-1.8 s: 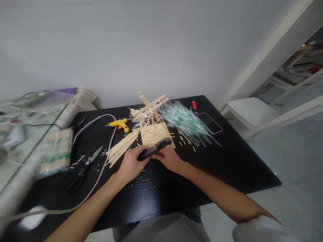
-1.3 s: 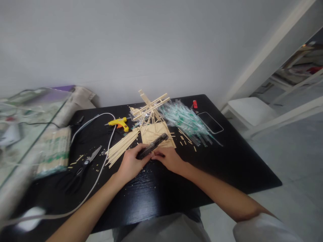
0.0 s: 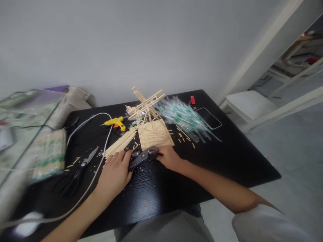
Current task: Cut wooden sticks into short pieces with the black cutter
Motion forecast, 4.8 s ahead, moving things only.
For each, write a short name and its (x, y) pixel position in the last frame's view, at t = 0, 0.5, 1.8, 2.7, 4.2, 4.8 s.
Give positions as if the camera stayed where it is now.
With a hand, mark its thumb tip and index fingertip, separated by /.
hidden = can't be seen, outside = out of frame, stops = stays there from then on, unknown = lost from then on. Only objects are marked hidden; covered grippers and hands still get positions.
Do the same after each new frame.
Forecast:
black cutter: (140, 159) (139, 158) (135, 154) (134, 154) (135, 164) (138, 166)
short wooden stick: hidden hidden (150, 154) (149, 155) (146, 164) (151, 169)
left hand: (129, 164)/(131, 154) (130, 165)/(131, 155) (124, 160)/(127, 154) (133, 158)/(130, 162) (135, 170)/(134, 166) (139, 169)/(132, 172)
right hand: (150, 155)/(150, 158) (150, 155)/(149, 158) (151, 153)/(150, 153) (148, 155)/(147, 154) (146, 168)/(148, 175) (147, 172)/(142, 159)

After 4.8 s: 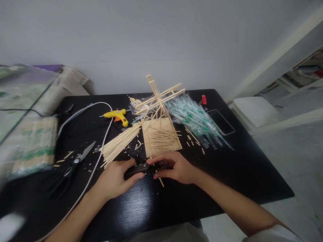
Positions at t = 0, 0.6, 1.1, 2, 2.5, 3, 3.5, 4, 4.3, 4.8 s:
black cutter: (141, 169) (137, 155) (137, 155) (136, 154) (135, 153) (141, 157) (143, 159) stops
short wooden stick: (158, 177) (162, 166) (164, 155) (181, 133) (169, 146) (159, 166) (160, 169) stops
left hand: (142, 172)/(133, 175) (137, 158)/(130, 164) (137, 159)/(131, 167) (136, 157)/(130, 165) (136, 157)/(131, 160) (142, 163)/(134, 156) (143, 166)/(136, 156) stops
right hand: (154, 180)/(148, 163) (158, 166)/(155, 147) (159, 155)/(162, 147) (184, 133)/(181, 132) (167, 143)/(162, 145) (157, 158)/(153, 161) (156, 160)/(156, 165) (156, 161)/(156, 164) (156, 160)/(156, 166) (156, 159)/(159, 168)

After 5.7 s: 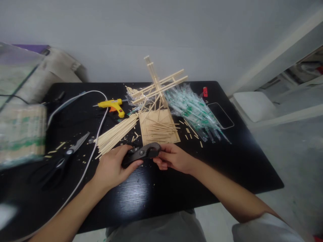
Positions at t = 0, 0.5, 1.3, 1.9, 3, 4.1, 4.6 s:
black cutter: (139, 153) (140, 153) (137, 151) (121, 132) (122, 149) (129, 149) (137, 152)
short wooden stick: (160, 158) (161, 157) (161, 137) hidden hidden hidden hidden
long wooden stick: hidden hidden hidden hidden (133, 162) (154, 159) (160, 153)
left hand: (139, 160)/(133, 151) (139, 160)/(133, 149) (136, 156)/(132, 148) (116, 139)/(113, 137) (133, 159)/(129, 159) (135, 153)/(133, 155) (133, 157)/(134, 149)
right hand: (155, 154)/(157, 158) (155, 154)/(158, 158) (163, 140)/(155, 138) (161, 139)/(159, 140) (153, 152)/(148, 147) (148, 159)/(143, 154) (155, 153)/(151, 154)

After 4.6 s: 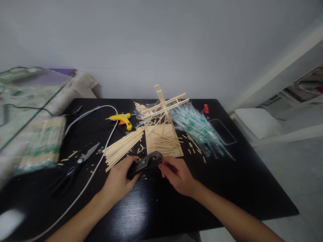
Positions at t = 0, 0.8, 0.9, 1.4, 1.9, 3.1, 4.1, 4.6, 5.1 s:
black cutter: (142, 164) (142, 165) (142, 165) (142, 167) (142, 171) stops
long wooden stick: (165, 165) (164, 165) (164, 165) (163, 167) (164, 174) (163, 171) (162, 175) (162, 176) (165, 178)
left hand: (138, 168)/(140, 160) (139, 171)/(140, 167) (138, 171)/(139, 169) (136, 172)/(140, 169) (135, 175)/(141, 170) (134, 174)/(140, 168) (135, 174)/(137, 174) (135, 173)/(139, 172) (134, 175)/(141, 168)
right hand: (160, 165)/(156, 167) (160, 164)/(158, 171) (160, 165)/(157, 171) (159, 165)/(160, 175) (160, 170)/(161, 180) (158, 171)/(162, 176) (157, 171)/(157, 176) (158, 170)/(158, 175) (158, 171)/(156, 181)

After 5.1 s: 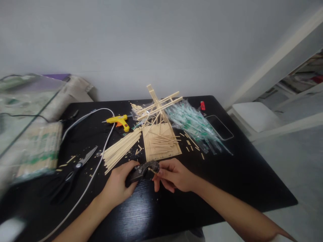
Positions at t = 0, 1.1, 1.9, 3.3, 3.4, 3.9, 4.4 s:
black cutter: (139, 172) (125, 153) (128, 157) (137, 160) (137, 160) (139, 162) (140, 163)
long wooden stick: (163, 177) (173, 179) (174, 183) (167, 199) (166, 199) (162, 203) (158, 208)
left hand: (133, 177)/(140, 168) (131, 160)/(137, 164) (133, 166)/(138, 170) (149, 176)/(146, 176) (148, 175)/(146, 176) (150, 180)/(147, 177) (151, 180)/(147, 177)
right hand: (156, 171)/(154, 181) (158, 162)/(152, 166) (157, 161)/(153, 154) (148, 178)/(146, 174) (148, 178)/(147, 174) (149, 176)/(147, 174) (150, 174)/(150, 177)

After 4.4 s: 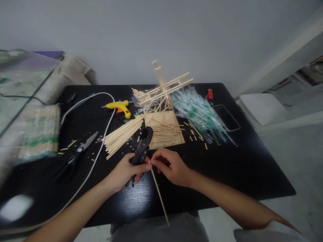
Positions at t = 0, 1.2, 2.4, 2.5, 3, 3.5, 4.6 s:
black cutter: (141, 150) (133, 146) (132, 145) (132, 145) (132, 144) (135, 146) (131, 144)
long wooden stick: (159, 192) (139, 199) (154, 195) (155, 194) (159, 186) (160, 196) (158, 154)
short wooden stick: hidden hidden hidden (163, 145) (153, 163) (152, 171) (155, 152)
left hand: (152, 167)/(149, 164) (145, 154)/(144, 159) (145, 153)/(144, 156) (144, 152)/(144, 155) (146, 153)/(145, 159) (150, 158)/(147, 161) (147, 155)/(144, 156)
right hand: (152, 161)/(152, 164) (164, 144)/(159, 144) (162, 146)/(159, 148) (162, 147)/(157, 148) (150, 165)/(149, 165) (148, 170)/(150, 173) (153, 154)/(151, 155)

